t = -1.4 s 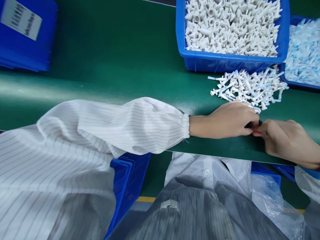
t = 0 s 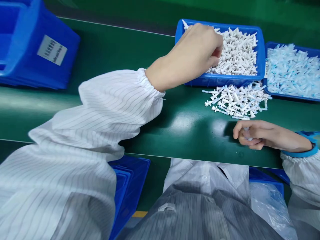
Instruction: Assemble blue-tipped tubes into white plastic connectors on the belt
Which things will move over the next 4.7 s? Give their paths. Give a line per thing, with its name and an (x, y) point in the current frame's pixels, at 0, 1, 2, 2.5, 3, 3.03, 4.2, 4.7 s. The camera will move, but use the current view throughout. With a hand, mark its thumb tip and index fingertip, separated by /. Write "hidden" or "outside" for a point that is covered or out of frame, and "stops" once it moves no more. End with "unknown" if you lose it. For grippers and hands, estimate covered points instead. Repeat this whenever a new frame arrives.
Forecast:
bunch of blue-tipped tubes: (248, 137) (250, 135) (271, 123) (270, 125) (269, 135) (269, 136) (259, 142) hidden
white plastic connector: hidden (240, 69) (245, 134) (244, 136) (241, 132) (241, 132) hidden hidden
left hand: (211, 56)/(217, 62) (240, 69)/(241, 61) (246, 135)/(249, 139) (247, 137)/(245, 137) (244, 133)/(241, 132) (244, 134)/(241, 132) (235, 126)/(234, 132) (233, 125)/(223, 130)
right hand: (239, 132)/(237, 140) (242, 125)/(246, 139) (254, 125)/(250, 127) (255, 130)/(249, 132) (249, 134)/(247, 136) (249, 134)/(247, 137) (257, 137)/(234, 137) (233, 134)/(231, 137)

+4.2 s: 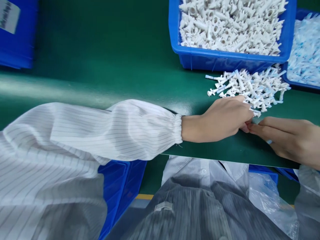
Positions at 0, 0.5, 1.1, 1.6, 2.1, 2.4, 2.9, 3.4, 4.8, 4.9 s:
bunch of blue-tipped tubes: (270, 141) hidden hidden hidden hidden hidden (287, 124) (274, 128) (279, 114) (279, 115)
blue-tipped tube: hidden hidden hidden hidden hidden hidden (266, 118) (260, 121) hidden hidden
left hand: (240, 120)/(239, 127) (239, 120)/(227, 124) (243, 123)/(228, 123) (239, 121)/(227, 124) (234, 118)/(228, 123) (243, 122)/(236, 123) (256, 124)/(251, 120) (254, 126)/(251, 121) (236, 42)/(238, 49) (238, 33)/(243, 37)
right hand: (268, 135)/(240, 133) (239, 129)/(235, 132) (233, 128)/(232, 126) (233, 128)/(234, 128) (249, 127)/(240, 133) (254, 126)/(246, 127) (267, 120)/(255, 117) (258, 122)/(254, 126) (280, 110)/(263, 115) (282, 107)/(268, 115)

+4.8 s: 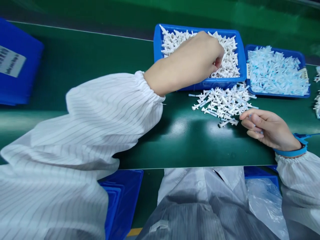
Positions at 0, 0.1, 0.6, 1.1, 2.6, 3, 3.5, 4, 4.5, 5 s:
bunch of blue-tipped tubes: (251, 119) (252, 119) (255, 123) (257, 126) (248, 134) (246, 135) (251, 128) (253, 129) (250, 130) hidden
white plastic connector: hidden hidden hidden (229, 135) (233, 131) (233, 131) (233, 132) (234, 132) (235, 133) (236, 133)
left hand: (209, 66)/(213, 71) (209, 60)/(214, 62) (232, 131)/(227, 135) (227, 133)/(226, 136) (231, 133)/(229, 130) (232, 133)/(229, 130) (233, 134)/(230, 130) (233, 134)/(229, 131) (234, 135)/(229, 131) (234, 135)/(228, 133)
right hand: (250, 116)/(241, 120) (252, 113)/(245, 120) (255, 114)/(250, 123) (248, 117)/(238, 122) (237, 139)/(238, 139) (243, 129)/(245, 140) (246, 130)/(241, 135) (238, 135)/(236, 130) (236, 134)/(236, 135) (237, 131)/(236, 134)

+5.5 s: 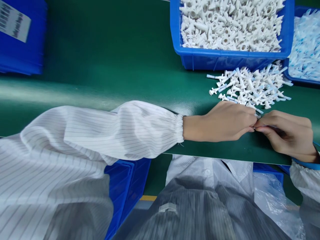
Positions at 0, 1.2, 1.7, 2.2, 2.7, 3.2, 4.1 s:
bunch of blue-tipped tubes: hidden hidden hidden (297, 104) (292, 127) (278, 129) hidden
left hand: (251, 127)/(242, 127) (274, 72)/(250, 80) (250, 17)/(222, 39) (268, 68)/(260, 71) (249, 133)/(243, 135) (252, 134)/(244, 134) (254, 133)/(246, 134)
right hand: (257, 126)/(255, 131) (272, 111)/(267, 111) (313, 85)/(293, 90) (292, 91)/(292, 94) (279, 111)/(273, 123) (261, 131)/(259, 136) (258, 135)/(259, 138)

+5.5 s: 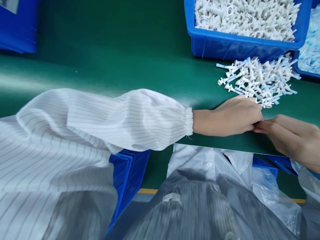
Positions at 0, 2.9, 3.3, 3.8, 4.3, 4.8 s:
left hand: (256, 123)/(247, 127) (287, 84)/(271, 98) (257, 122)/(251, 125) (254, 129)/(245, 129) stops
right hand: (265, 133)/(256, 138) (279, 125)/(278, 124) (269, 134)/(268, 136) (264, 135)/(259, 133) (262, 134)/(256, 136) (266, 132)/(256, 135)

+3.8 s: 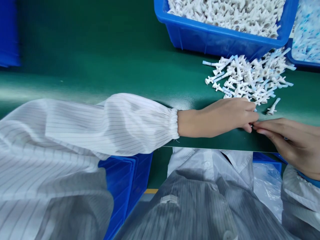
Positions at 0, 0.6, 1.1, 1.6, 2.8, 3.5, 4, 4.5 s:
white plastic connector: hidden hidden hidden hidden hidden (249, 127) (265, 113) hidden
left hand: (251, 125)/(242, 126) (251, 124)/(243, 127) (250, 125)/(242, 128) (248, 123)/(241, 129) (247, 119)/(241, 131) (245, 118)/(239, 128) (268, 107)/(255, 114) (284, 2)/(273, 12)
right hand: (260, 132)/(255, 130) (259, 130)/(252, 133) (263, 128)/(251, 132) (262, 131)/(250, 132) (263, 134)/(253, 135) (269, 131)/(252, 132) (287, 115)/(280, 109) (309, 83)/(284, 106)

